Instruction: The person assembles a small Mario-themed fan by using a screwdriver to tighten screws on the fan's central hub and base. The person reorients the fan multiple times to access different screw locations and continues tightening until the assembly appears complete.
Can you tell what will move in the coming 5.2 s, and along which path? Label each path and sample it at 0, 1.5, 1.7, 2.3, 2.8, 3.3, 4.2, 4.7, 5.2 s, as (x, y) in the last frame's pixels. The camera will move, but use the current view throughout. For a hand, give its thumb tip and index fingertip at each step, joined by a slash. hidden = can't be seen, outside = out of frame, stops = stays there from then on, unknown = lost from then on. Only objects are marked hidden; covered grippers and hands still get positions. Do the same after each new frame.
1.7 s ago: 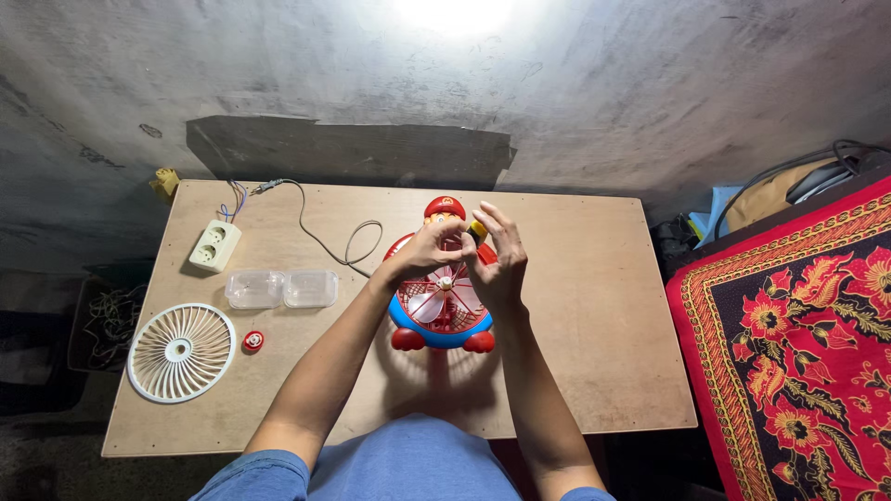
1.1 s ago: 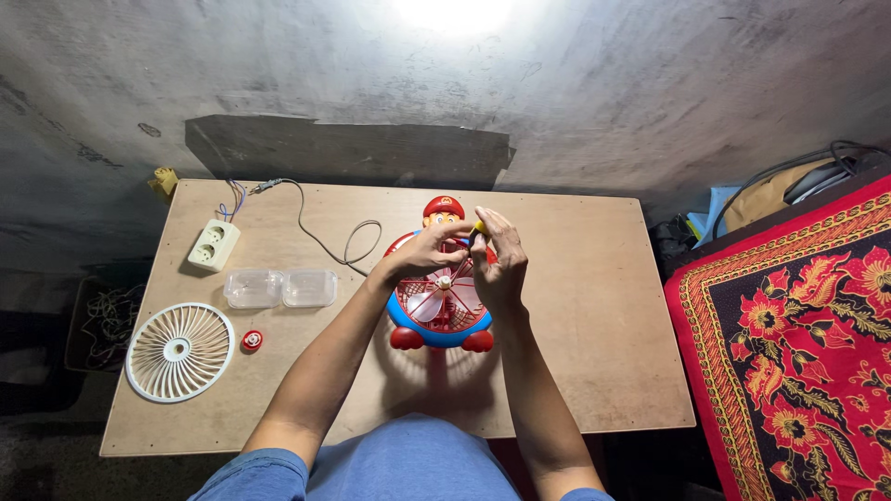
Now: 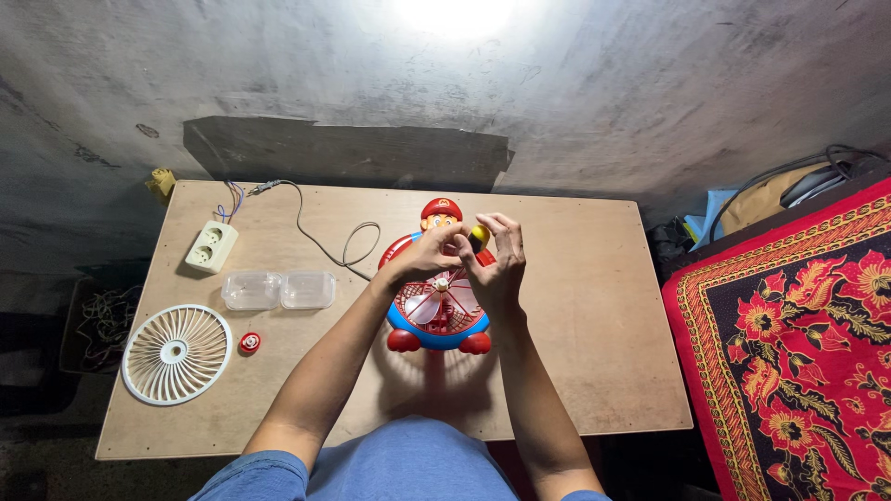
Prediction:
left hand: (466, 262)/(474, 244) (463, 259)/(478, 246) (466, 261)/(471, 248) (465, 261)/(477, 251) (466, 265)/(467, 237) (464, 266)/(471, 255) (435, 291)/(441, 261) (435, 294)/(436, 282) (434, 293)/(436, 284)

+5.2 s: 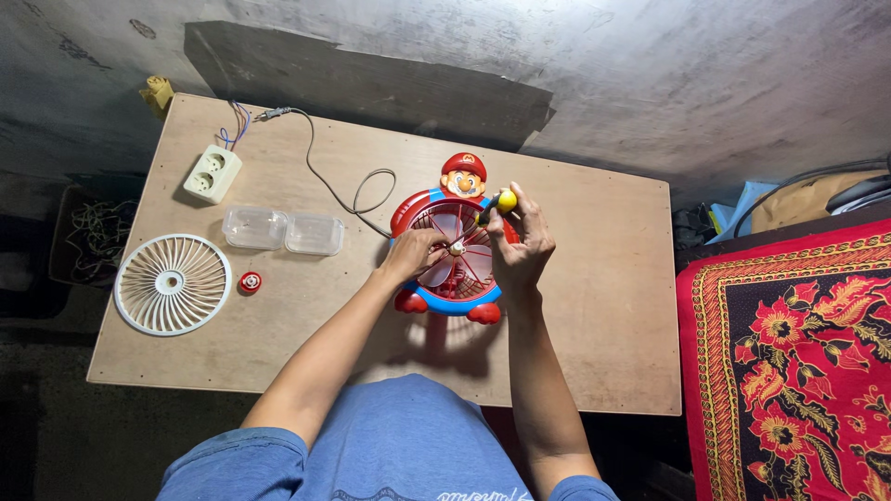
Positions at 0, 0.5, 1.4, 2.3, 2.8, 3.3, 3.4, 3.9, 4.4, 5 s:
yellow and black screwdriver: (489, 214) (482, 220) (469, 227) (463, 207) (467, 209) (463, 213) (465, 211) (470, 205) (469, 217) (469, 205)
left hand: (444, 251)/(446, 241) (445, 252)/(446, 241) (444, 253)/(445, 240) (464, 230)/(471, 220) (487, 230)/(470, 203) (463, 230)/(472, 218) (464, 229)/(474, 214) (484, 229)/(477, 190) (464, 232)/(477, 219) (471, 237)/(481, 206)
right hand: (496, 210)/(513, 184) (482, 221)/(490, 192) (458, 210)/(489, 214) (463, 225)/(441, 203) (453, 206)/(479, 197) (465, 226)/(446, 206) (464, 235)/(446, 203) (460, 201)/(476, 186) (472, 233)/(460, 207) (467, 212)/(470, 179)

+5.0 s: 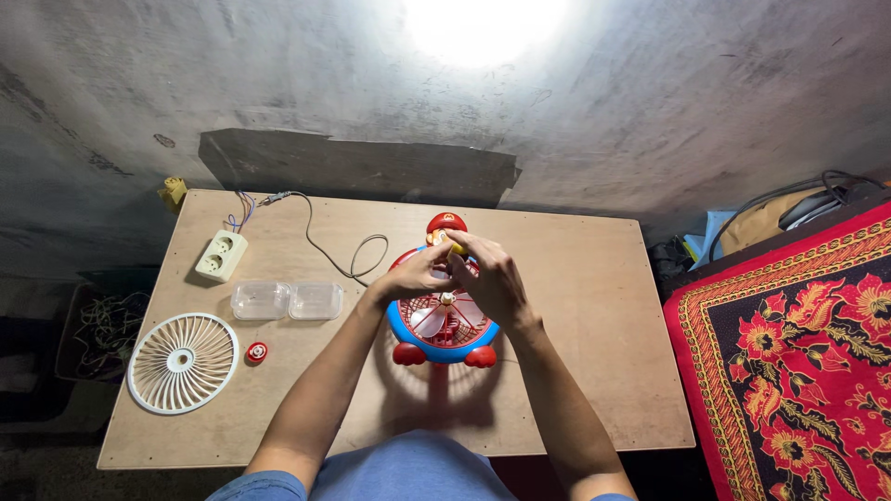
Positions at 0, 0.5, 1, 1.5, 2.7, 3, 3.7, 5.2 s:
left hand: (460, 284)/(466, 257) (463, 277)/(460, 265) (454, 283)/(464, 242) (461, 277)/(451, 258) (454, 282)/(461, 239) (455, 273)/(467, 260) (450, 275)/(463, 244) (460, 267)/(452, 245)
right hand: (451, 259)/(451, 229) (446, 253)/(467, 241) (455, 254)/(455, 227) (445, 253)/(467, 240) (452, 254)/(455, 234) (452, 255)/(451, 225) (456, 257)/(452, 230) (441, 251)/(459, 238)

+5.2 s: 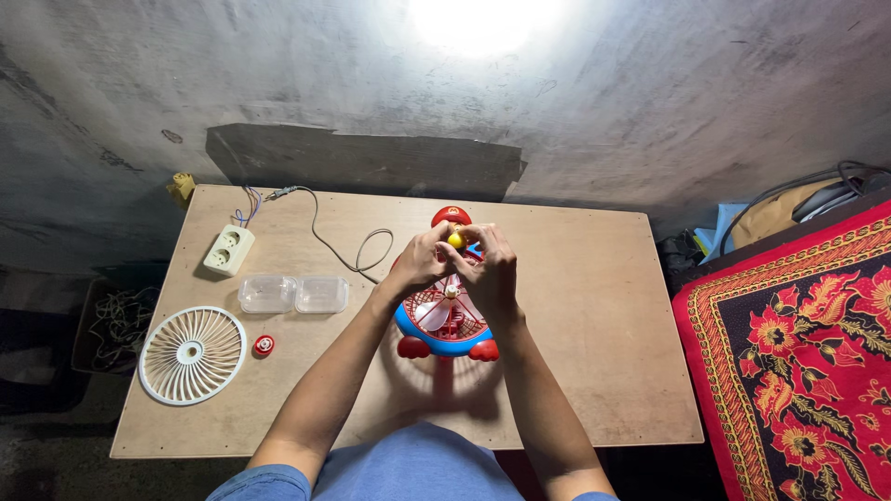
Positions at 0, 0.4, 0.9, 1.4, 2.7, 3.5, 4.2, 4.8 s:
left hand: (463, 261)/(455, 238) (453, 263)/(464, 244) (464, 262)/(456, 237) (456, 267)/(452, 260) (461, 267)/(461, 227) (461, 261)/(458, 233) (459, 259)/(453, 241) (453, 263)/(466, 241)

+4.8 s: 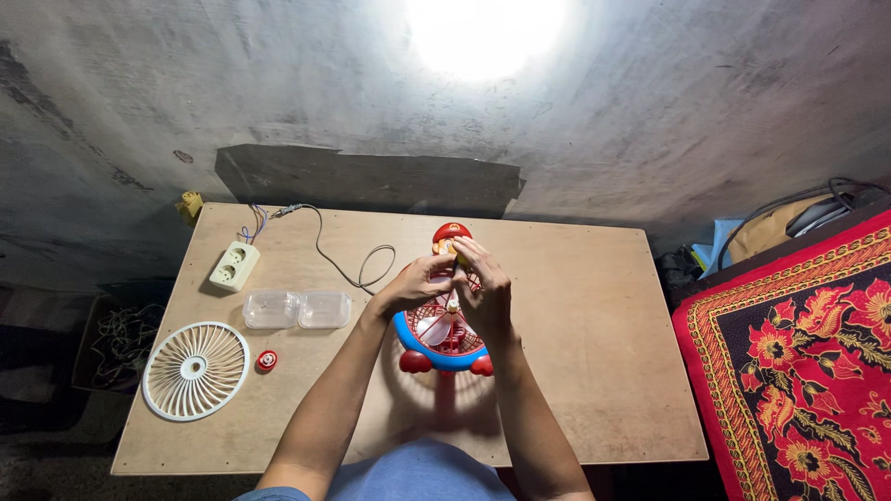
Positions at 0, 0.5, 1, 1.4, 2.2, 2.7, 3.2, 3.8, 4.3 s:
right hand: (457, 269)/(456, 243) (453, 260)/(467, 246) (454, 262)/(465, 239) (456, 260)/(461, 241) (451, 260)/(473, 254) (458, 267)/(459, 241) (451, 260)/(468, 250) (458, 266)/(464, 234) (450, 264)/(467, 250)

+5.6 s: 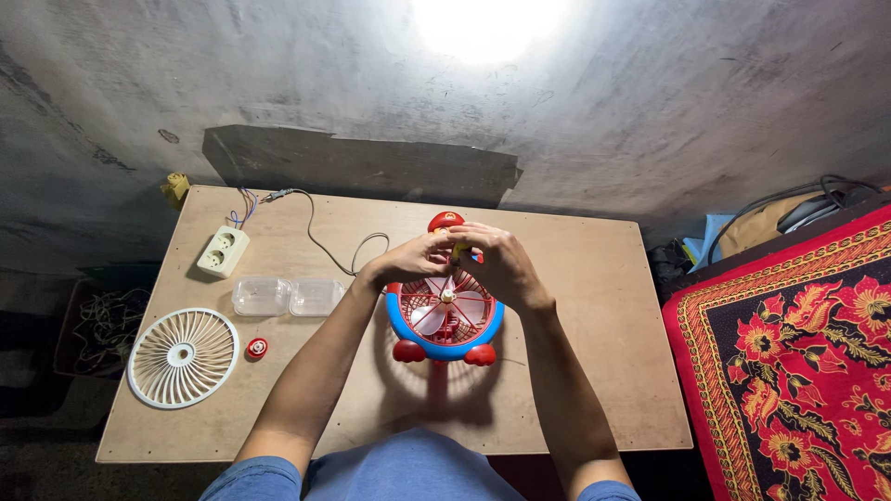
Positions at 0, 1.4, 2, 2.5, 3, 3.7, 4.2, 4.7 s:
left hand: (453, 271)/(471, 246) (457, 265)/(461, 242) (449, 268)/(467, 232) (461, 265)/(460, 242) (454, 261)/(467, 235) (458, 270)/(460, 220) (457, 266)/(462, 246) (452, 266)/(468, 244)
right hand: (456, 259)/(448, 233) (448, 244)/(467, 225) (455, 254)/(458, 231) (445, 248)/(472, 236) (454, 255)/(443, 232) (454, 242)/(460, 228) (446, 240)/(468, 226) (451, 255)/(447, 230)

